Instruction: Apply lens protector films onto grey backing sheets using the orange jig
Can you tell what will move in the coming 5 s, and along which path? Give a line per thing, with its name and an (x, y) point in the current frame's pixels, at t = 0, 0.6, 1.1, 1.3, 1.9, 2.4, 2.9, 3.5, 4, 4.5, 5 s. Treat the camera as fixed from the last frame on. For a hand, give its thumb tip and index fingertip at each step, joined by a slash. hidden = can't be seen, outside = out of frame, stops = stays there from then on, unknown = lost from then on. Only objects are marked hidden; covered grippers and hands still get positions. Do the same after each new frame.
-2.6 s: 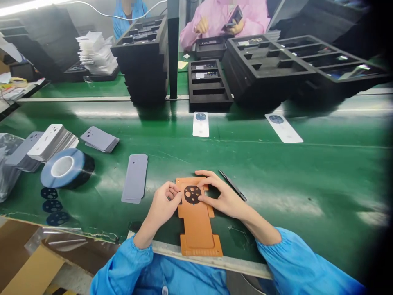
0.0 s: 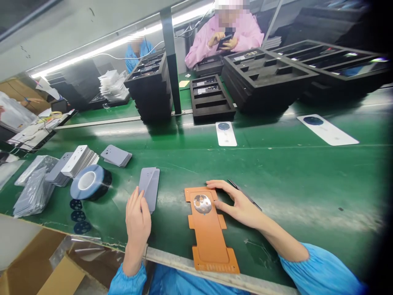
round black lens protector: (203, 203) hidden hidden hidden hidden hidden (180, 198) (185, 134) (208, 127) stops
grey and white backing sheet: (147, 188) (205, 218) (206, 230) (206, 227) (212, 222) (223, 214) (207, 216) (202, 138) (210, 135) stops
round black lens protector: (82, 228) (82, 228) (82, 228) (82, 228) (82, 228) (82, 228) (82, 228) (82, 228) (94, 226) (106, 224) (112, 226)
left hand: (144, 201)/(145, 189) (213, 257)/(211, 228) (214, 265)/(217, 240) (216, 266)/(217, 241) (218, 267)/(217, 243) (212, 265)/(208, 230) (172, 221)/(171, 205) (103, 244)/(95, 235) (86, 240)/(76, 238) (105, 237)/(110, 225) (99, 239)/(95, 224)
right hand: (213, 200)/(208, 187) (203, 200)/(197, 182) (209, 209)/(195, 198) (206, 214)/(197, 196) (184, 226)/(190, 198) (206, 227)/(206, 207) (188, 227)/(187, 207) (186, 142)/(190, 140) (160, 154)/(162, 150) (106, 221)/(100, 217) (109, 218)/(119, 227)

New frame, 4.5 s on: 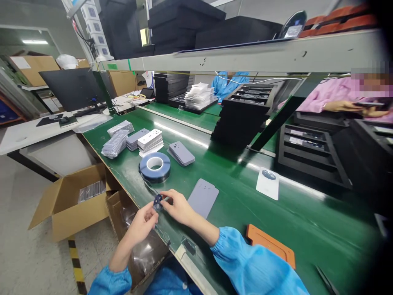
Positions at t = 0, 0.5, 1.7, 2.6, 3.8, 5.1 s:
round black lens protector: (158, 202) (168, 210) (278, 258) (280, 259) (284, 261) hidden
grey and white backing sheet: (202, 198) (202, 198) (202, 198) (202, 198) (208, 200) (281, 290)
left hand: (160, 214)/(162, 206) (158, 213)/(155, 197) (265, 250)/(255, 244) (263, 250)/(254, 246) (211, 222)/(218, 214) outside
right hand: (163, 202)/(159, 194) (174, 203)/(175, 215) (288, 262)/(292, 241) (293, 261)/(295, 241) (306, 262)/(302, 245) (312, 285)/(294, 255)

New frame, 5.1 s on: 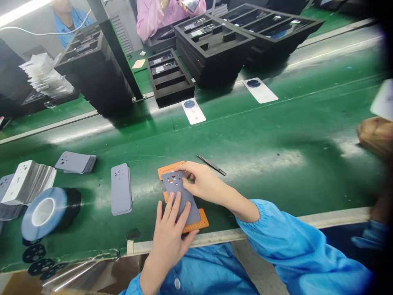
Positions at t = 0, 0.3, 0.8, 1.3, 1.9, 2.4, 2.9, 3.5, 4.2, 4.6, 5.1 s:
round black lens protector: hidden hidden hidden hidden (160, 158) (154, 119) (162, 116) stops
grey and white backing sheet: (181, 197) (183, 197) (183, 193) (192, 194) (168, 172) (158, 125) (165, 123) stops
round black lens protector: (54, 270) (54, 270) (54, 270) (54, 270) hidden hidden (73, 258) (96, 245) (163, 191) (174, 179) (174, 179)
left hand: (191, 225)/(190, 203) (191, 226)/(190, 203) (191, 225)/(190, 204) (162, 214)/(165, 205) (133, 211)/(133, 195) outside (69, 270)/(74, 258) (95, 259)/(94, 242) (142, 217)/(143, 209) (162, 183)/(160, 182) (165, 183)/(162, 183)
right hand: (186, 179)/(173, 171) (180, 184)/(173, 171) (160, 204)/(163, 177) (183, 205)/(180, 189) (152, 188)/(153, 173) (148, 135)/(150, 131) (124, 169)/(125, 165) (87, 244)/(84, 244) (165, 188)/(162, 182) (178, 175)/(173, 159) (178, 175)/(173, 162)

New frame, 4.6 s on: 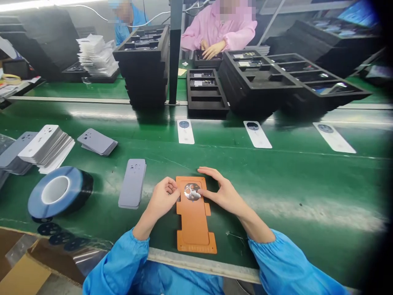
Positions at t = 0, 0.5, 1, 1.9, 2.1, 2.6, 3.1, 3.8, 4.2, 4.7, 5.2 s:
grey and white backing sheet: (96, 140) (96, 140) (96, 140) (96, 140) (96, 140) (96, 140) (96, 140) (96, 140) (96, 140) (100, 142) (195, 202)
left hand: (179, 191)/(177, 188) (182, 192)/(179, 191) (182, 191)/(180, 192) (181, 191)/(183, 193) (181, 191)/(183, 193) (182, 192)/(182, 193) (183, 192)/(182, 193) (179, 192)/(180, 191) (119, 155)/(106, 145) (107, 159)/(109, 154) (182, 238)/(195, 232)
right hand: (198, 189)/(197, 172) (198, 189)/(197, 174) (197, 191)/(194, 185) (196, 188)/(193, 186) (197, 188)/(194, 186) (196, 189)/(194, 186) (200, 188)/(200, 179) (205, 189)/(200, 178) (205, 187)/(200, 177) (205, 186)/(200, 176) (212, 187)/(205, 168)

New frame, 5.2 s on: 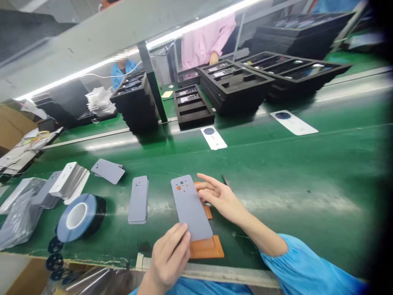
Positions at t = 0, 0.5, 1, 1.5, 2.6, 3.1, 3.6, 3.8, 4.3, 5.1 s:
round black lens protector: hidden hidden hidden hidden (188, 193) (180, 138) (190, 136) (194, 135) stops
grey and white backing sheet: (191, 207) (195, 219) (198, 222) (199, 219) (197, 210) (182, 147) (192, 143) (196, 142) stops
round black lens protector: hidden hidden hidden hidden hidden hidden hidden (66, 280) (102, 266) (117, 252)
left hand: (182, 243)/(190, 235) (195, 256)/(198, 244) (193, 255)/(197, 245) (192, 255)/(196, 243) (159, 222)/(157, 208) (121, 253)/(131, 245) (72, 283)/(54, 289) (74, 273)/(77, 264) (107, 270)/(110, 251) (120, 263)/(117, 246)
right hand: (200, 190)/(196, 175) (202, 207)/(191, 187) (200, 211)/(191, 191) (175, 219)/(180, 193) (182, 224)/(179, 202) (166, 152)/(170, 150) unknown

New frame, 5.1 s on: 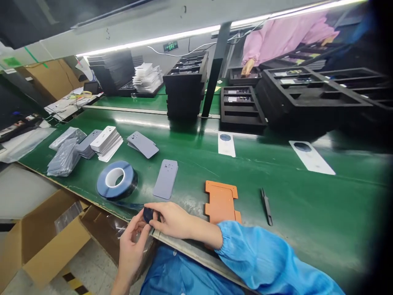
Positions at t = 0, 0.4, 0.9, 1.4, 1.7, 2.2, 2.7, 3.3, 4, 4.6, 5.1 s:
round black lens protector: (149, 215) (152, 216) (204, 198) (225, 196) stops
left hand: (147, 224)/(143, 210) (150, 225)/(145, 212) (181, 226)/(182, 224) (214, 192)/(209, 189) (217, 194)/(211, 191) (216, 194)/(210, 193) (215, 195)/(210, 193) (214, 194)/(210, 192) (172, 186)/(163, 174) (171, 186)/(162, 174) (163, 183)/(155, 173)
right hand: (151, 223)/(142, 208) (155, 214)/(157, 216) (212, 202)/(212, 190) (232, 199)/(233, 191) (233, 200)/(234, 192) (234, 201)/(233, 194) (235, 202)/(234, 194) (240, 200)/(237, 194) (242, 201)/(235, 194) (241, 200)/(234, 192) (240, 197)/(233, 192)

